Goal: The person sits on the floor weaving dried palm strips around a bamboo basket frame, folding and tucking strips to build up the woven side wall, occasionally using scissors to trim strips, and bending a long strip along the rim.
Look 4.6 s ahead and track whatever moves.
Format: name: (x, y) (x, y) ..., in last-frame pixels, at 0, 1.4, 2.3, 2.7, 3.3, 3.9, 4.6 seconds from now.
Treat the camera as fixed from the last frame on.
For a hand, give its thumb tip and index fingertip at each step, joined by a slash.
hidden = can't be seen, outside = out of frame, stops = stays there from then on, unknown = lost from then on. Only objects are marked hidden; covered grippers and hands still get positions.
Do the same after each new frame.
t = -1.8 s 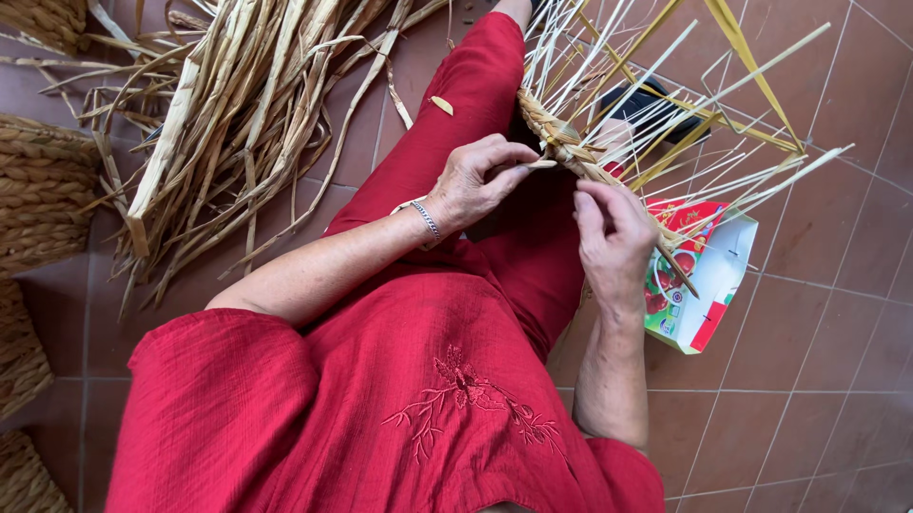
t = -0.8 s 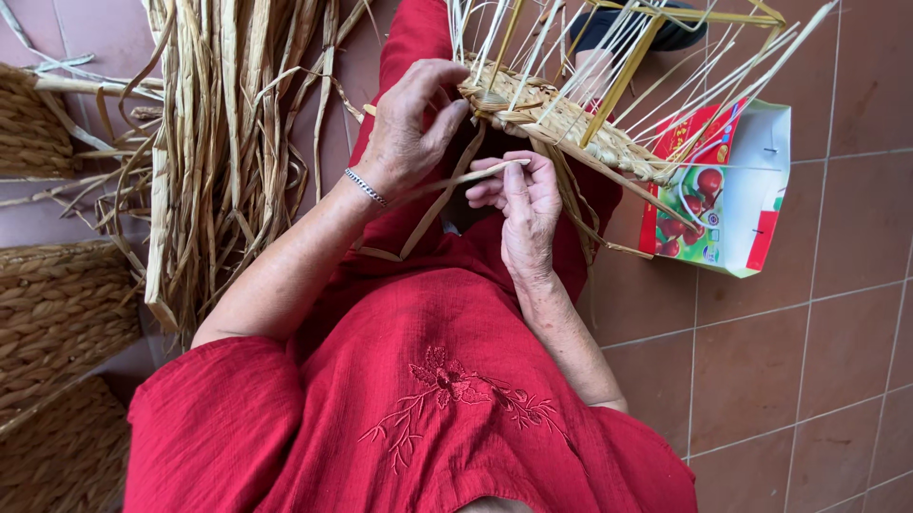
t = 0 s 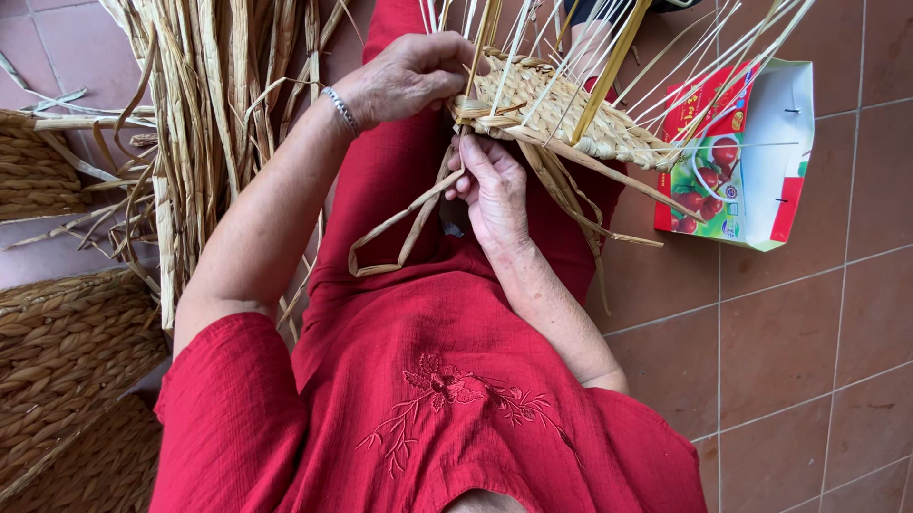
woven basket on bamboo frame: (578, 83) outside outside outside outside stops
dried palm strip: (385, 231) (487, 128) (503, 235) (476, 207) (718, 78) (555, 70) (555, 70)
left hand: (462, 83)/(486, 69) outside (522, 48)/(523, 58) (513, 29)/(526, 53) outside (540, 9)/outside outside
right hand: (472, 143)/(460, 144) (564, 49)/(560, 47) (671, 273)/(617, 244) (516, 197)/(553, 139) (885, 291)/outside (647, 90)/(657, 57) (620, 55)/(624, 64)

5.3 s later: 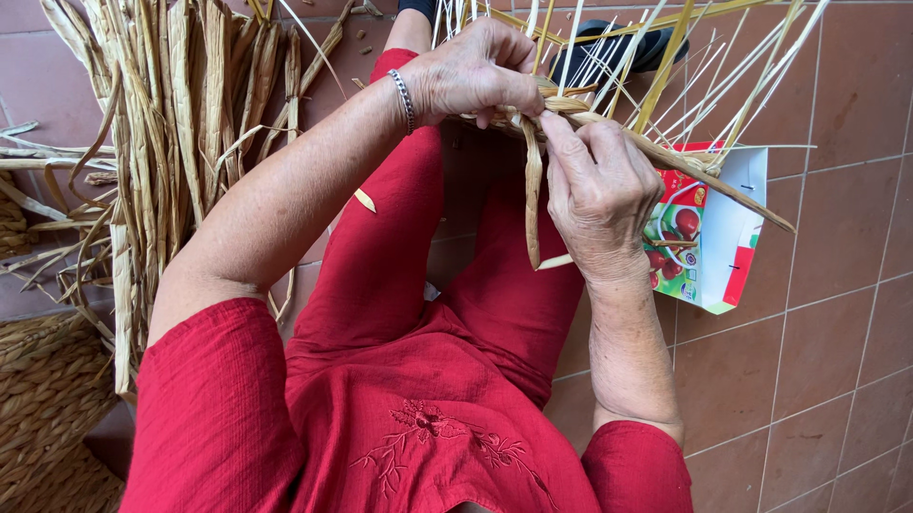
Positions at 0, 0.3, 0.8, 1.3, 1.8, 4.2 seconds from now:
dried palm strip: (534, 235) (534, 235) (534, 235) (506, 225) (509, 229) (481, 66)
left hand: (535, 105)/(519, 100) (514, 90)/(515, 88) (511, 99)/(514, 100) (528, 86)/(546, 93) (527, 98)/(540, 107) (476, 0)/(484, 2)
right hand: (550, 140)/(545, 112) (545, 155)/(543, 113) (550, 150)/(541, 111) (545, 133)/(552, 128) (542, 133)/(543, 126) (500, 182)/(558, 130)

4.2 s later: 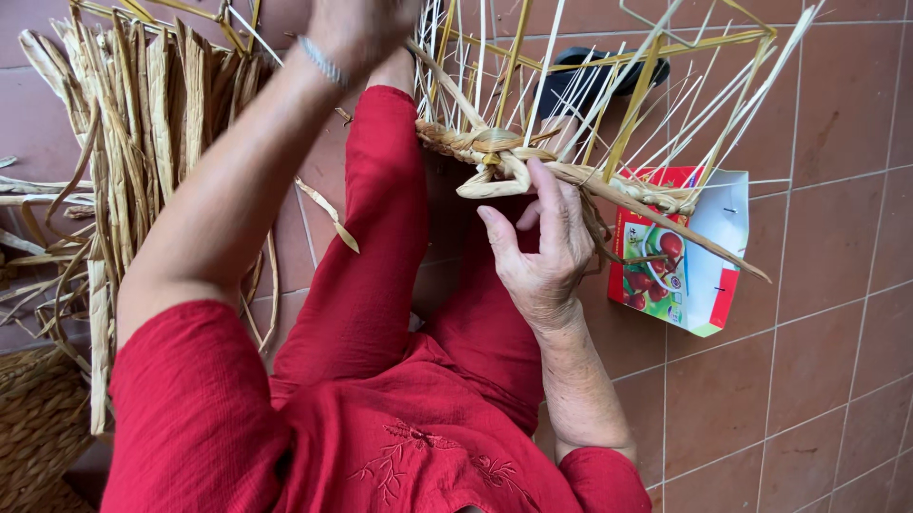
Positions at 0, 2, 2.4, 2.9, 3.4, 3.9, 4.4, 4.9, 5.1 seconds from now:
dried palm strip: (456, 100) hidden hidden (461, 64) (469, 60) (463, 53) (464, 59) (497, 32) (497, 33)
right hand: (484, 207)/(537, 157) (501, 206)/(505, 195) (491, 178)/(501, 188) (504, 159)/(513, 188) (511, 160)/(516, 190) (511, 162)/(516, 192) stops

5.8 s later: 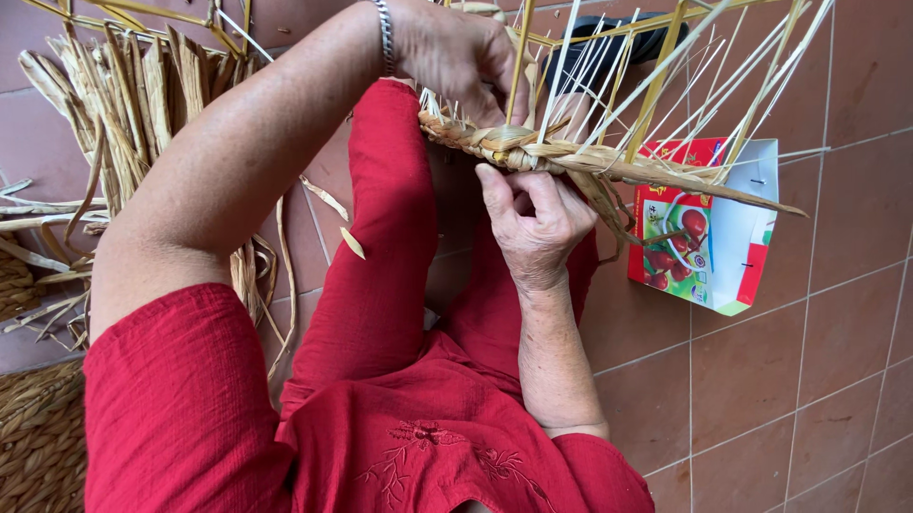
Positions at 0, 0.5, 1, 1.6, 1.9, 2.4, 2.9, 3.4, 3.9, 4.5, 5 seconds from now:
dried palm strip: (492, 17) (519, 58) (504, 38) (493, 34) (504, 39) (513, 47) (487, 195) (505, 260) (511, 259) (511, 259) (388, 259)
left hand: (496, 142)/(515, 136) (507, 148)/(519, 146) (488, 148)/(501, 147) (481, 171)/(499, 165) (486, 137)/(501, 141) (482, 143)/(494, 140) (477, 158)/(460, 78) (466, 112)/(470, 55) (477, 114)/(493, 85) (487, 124)/(504, 80) (492, 119)/(501, 81)
right hand: (498, 160)/(514, 186) (509, 166)/(516, 194) (513, 168)/(521, 198) (516, 168)/(523, 197) (514, 165)/(521, 193) (498, 179)/(508, 181) (490, 254)/(493, 269) (533, 394)/(542, 405) (554, 373)/(567, 328) (428, 234)/(440, 236) (411, 203)/(416, 215)

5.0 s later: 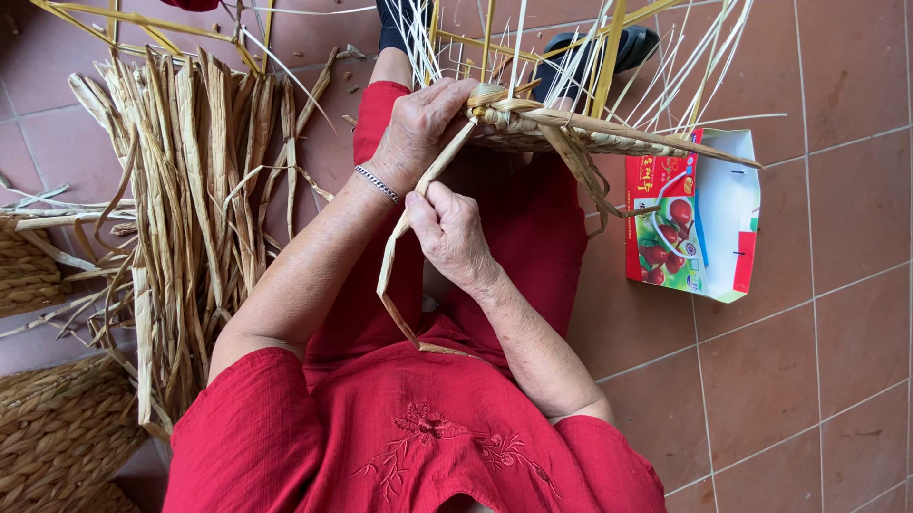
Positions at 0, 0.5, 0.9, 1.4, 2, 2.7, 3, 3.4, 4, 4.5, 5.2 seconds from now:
woven basket on bamboo frame: (571, 88) (570, 88) (557, 96) (555, 99) (544, 121) (455, 141) (446, 149) (533, 140) (537, 119) (532, 105) (525, 101)
dried palm strip: (391, 249) (390, 260) (407, 275) (401, 283) (388, 276) (367, 272) (362, 276) (402, 279) (407, 276) (405, 271) (407, 268)
dark metal scissors: hidden hidden hidden hidden (538, 352) (531, 370) (531, 379) (539, 360) (550, 365) (518, 238) (480, 178)
left hand: (481, 118)/(486, 81) (458, 116)/(463, 69) (453, 118)/(453, 119) (423, 120)/(428, 119) (400, 136)/(402, 134) (343, 135)/(344, 152) (337, 138)/(337, 154) (390, 138)/(392, 142) (419, 131)/(423, 124) (432, 127)/(431, 133) (440, 142)/(439, 150)
right hand: (411, 196)/(416, 209) (410, 248)/(414, 241) (591, 284)/(580, 291) (528, 325)/(537, 329) (526, 333)/(547, 331) (511, 361)/(538, 358) (523, 368)/(546, 370) (524, 351)/(549, 347) (574, 325)/(583, 317) (541, 273)/(501, 221) (481, 203)/(467, 176)

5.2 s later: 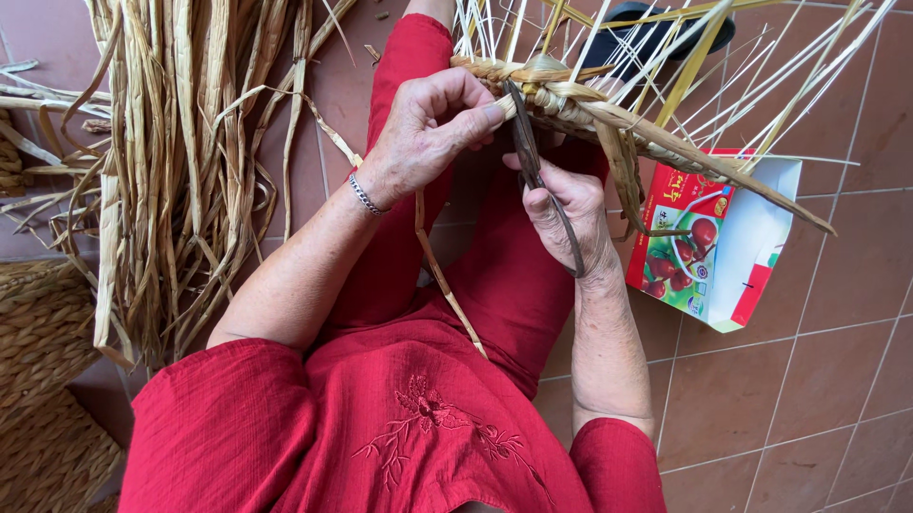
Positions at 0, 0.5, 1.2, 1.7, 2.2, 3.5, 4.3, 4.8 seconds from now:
woven basket on bamboo frame: (606, 88) (613, 100) (613, 100) (613, 100) (597, 102) (567, 91) (586, 102) (583, 95)
dried palm strip: (425, 242) (461, 217) (550, 224) (595, 211) (632, 189) (573, 151) (608, 159) (580, 158)
dark metal scissors: (536, 171) (604, 319) (554, 362) stops
left hand: (494, 111)/(488, 118) (412, 81)/(409, 79) (494, 195)/(496, 186) (495, 148)/(505, 100) (497, 155)/(509, 150) (518, 108)/(547, 45) (517, 144)/(563, 126) (550, 106)/(555, 82)
right hand: (525, 194)/(511, 153) (576, 295)/(601, 277) (590, 313)/(597, 305) (602, 220)/(620, 217) (529, 132)/(553, 150) (561, 191)/(596, 189) (559, 227)/(581, 206) (683, 134)/(698, 137)

